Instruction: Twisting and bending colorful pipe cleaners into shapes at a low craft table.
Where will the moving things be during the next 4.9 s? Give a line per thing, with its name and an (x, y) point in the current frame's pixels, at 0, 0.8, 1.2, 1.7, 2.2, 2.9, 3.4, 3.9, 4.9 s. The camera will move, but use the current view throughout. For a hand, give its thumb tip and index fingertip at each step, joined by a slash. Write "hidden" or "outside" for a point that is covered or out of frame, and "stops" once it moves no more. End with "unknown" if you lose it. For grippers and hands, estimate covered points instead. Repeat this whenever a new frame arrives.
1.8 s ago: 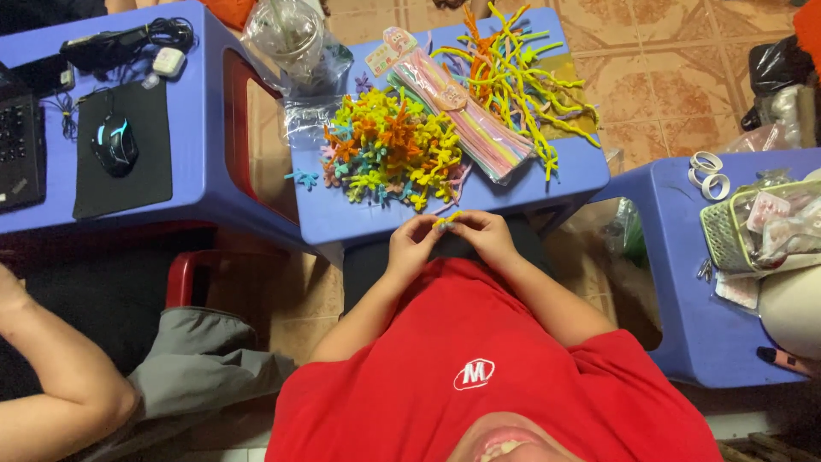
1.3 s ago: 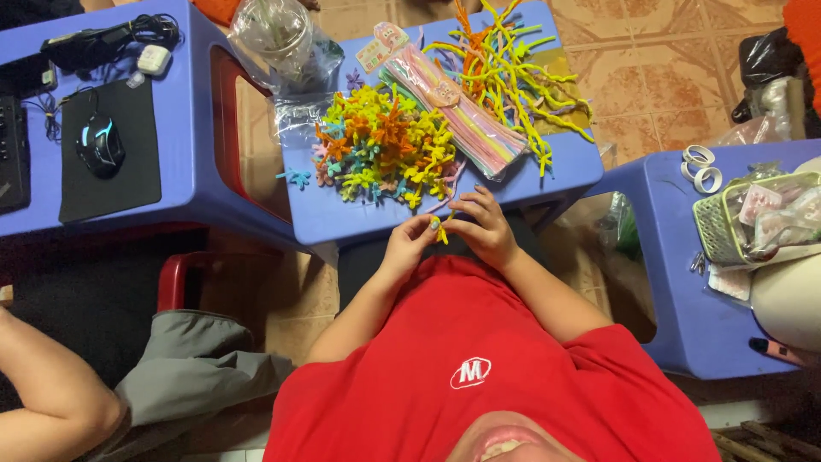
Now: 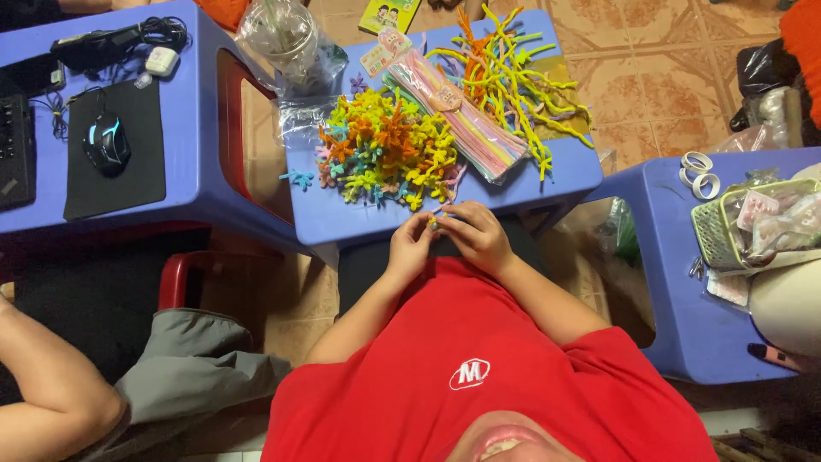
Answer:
yellow pipe cleaner: (434, 223) (438, 230) (439, 230) (435, 219) (437, 190) (428, 181) (436, 187) (436, 183) (439, 195)
left hand: (435, 224)/(437, 218) (446, 237)/(443, 224) (437, 235)/(440, 228) (434, 217)/(430, 213) (437, 198)/(431, 188) (423, 182)/(423, 177) (432, 194)/(427, 184) (431, 188)/(428, 181) (435, 200)/(434, 189)
right hand: (440, 227)/(437, 220) (443, 228)/(441, 222) (446, 226)/(450, 227) (439, 228)/(440, 220) (447, 194)/(448, 189) (437, 191)/(443, 178) (447, 183)/(444, 185) (441, 192)/(444, 177) (439, 199)/(438, 186)

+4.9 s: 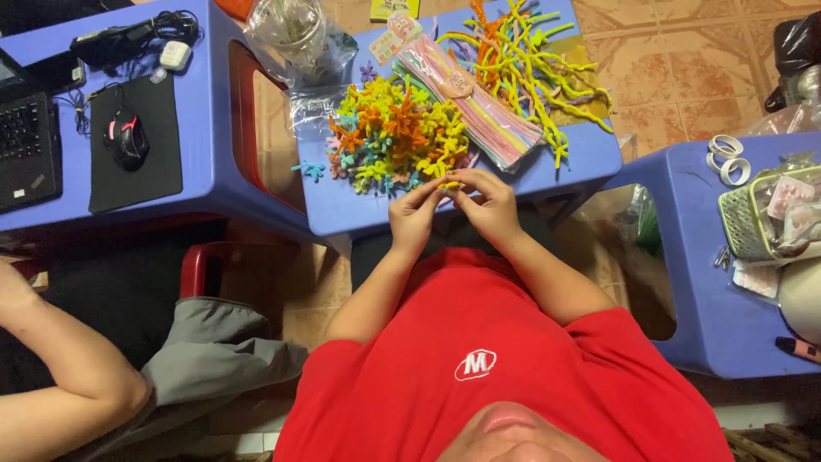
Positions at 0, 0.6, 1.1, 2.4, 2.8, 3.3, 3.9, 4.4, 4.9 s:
yellow pipe cleaner: hidden hidden hidden (456, 232) (459, 201) (460, 232) (450, 201) (439, 214) (434, 210)
left hand: (446, 190)/(445, 178) (461, 207)/(451, 176) (420, 184)/(401, 155) (460, 213)/(463, 215) (462, 221)/(463, 213) (462, 223)/(461, 217) (447, 200)/(446, 198) (434, 189)/(433, 189) (434, 188)/(434, 191)
right hand: (450, 189)/(449, 175) (459, 185)/(457, 181) (429, 115)/(424, 101) (464, 210)/(453, 203) (579, 355)/(565, 356) (462, 208)/(461, 202) (455, 204)/(456, 201) (438, 207)/(439, 202) (433, 207)/(435, 203)

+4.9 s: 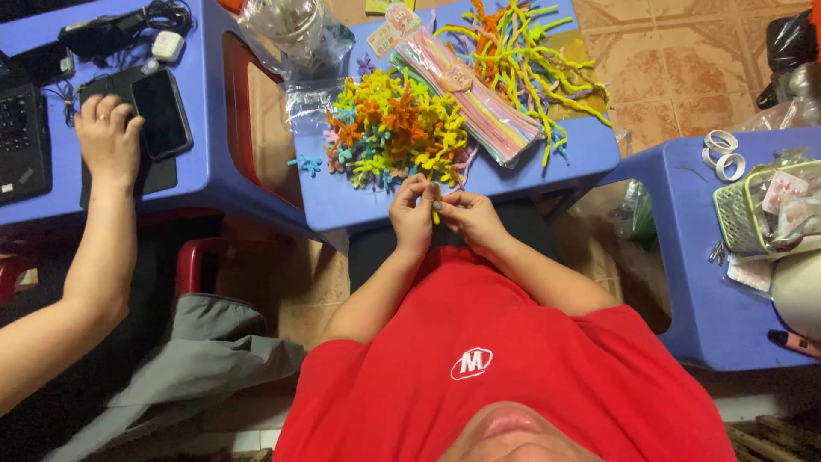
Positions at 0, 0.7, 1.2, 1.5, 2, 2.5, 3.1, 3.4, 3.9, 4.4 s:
yellow pipe cleaner: (435, 205) (438, 198) (437, 192) (435, 195) (441, 215) (440, 215) (440, 216) (442, 213) (456, 175) (473, 176)
right hand: (434, 202)/(435, 198) (436, 209)/(439, 200) (443, 204)/(438, 198) (443, 199)/(438, 191) (439, 198)/(440, 195) (450, 193)/(442, 195) (443, 196)/(442, 193) (444, 191)/(445, 190) (444, 196)/(450, 169) (454, 183)/(503, 148)

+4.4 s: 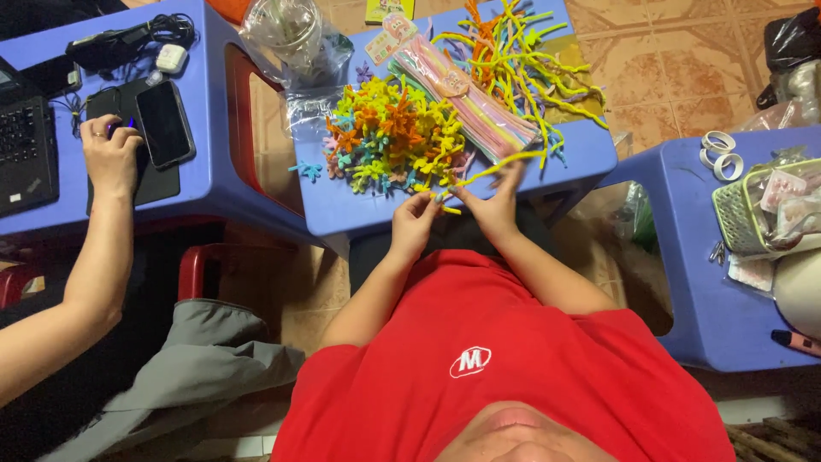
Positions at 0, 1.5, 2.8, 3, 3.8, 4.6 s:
yellow pipe cleaner: (472, 180) (428, 221) (438, 219) (448, 214) (458, 203) (457, 188)
right hand: (453, 187)/(502, 152) (444, 206)/(435, 203) (448, 200)/(443, 199) (445, 198)/(446, 197) (449, 201)/(448, 192) (454, 188)/(479, 166)

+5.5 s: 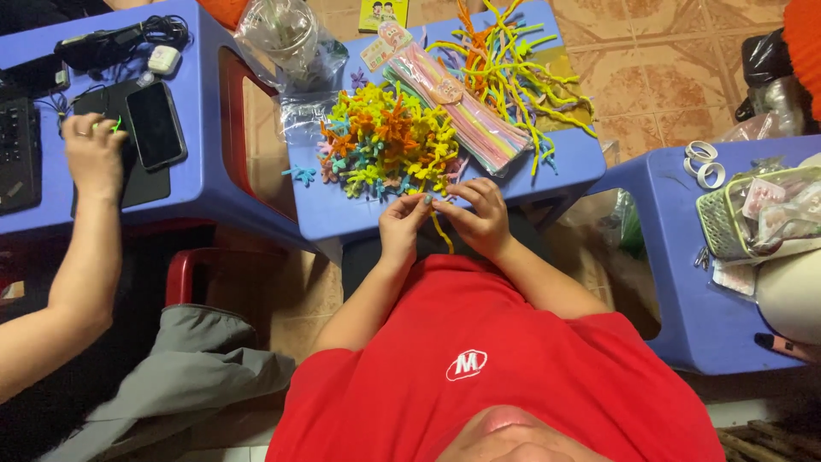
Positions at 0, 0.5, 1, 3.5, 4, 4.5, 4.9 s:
yellow pipe cleaner: (436, 222) (458, 189) (455, 188) (471, 198) (473, 197) (473, 202) (464, 215)
left hand: (428, 197)/(424, 194) (436, 204)/(433, 189) (445, 208)/(443, 195) (454, 220)/(457, 210) stops

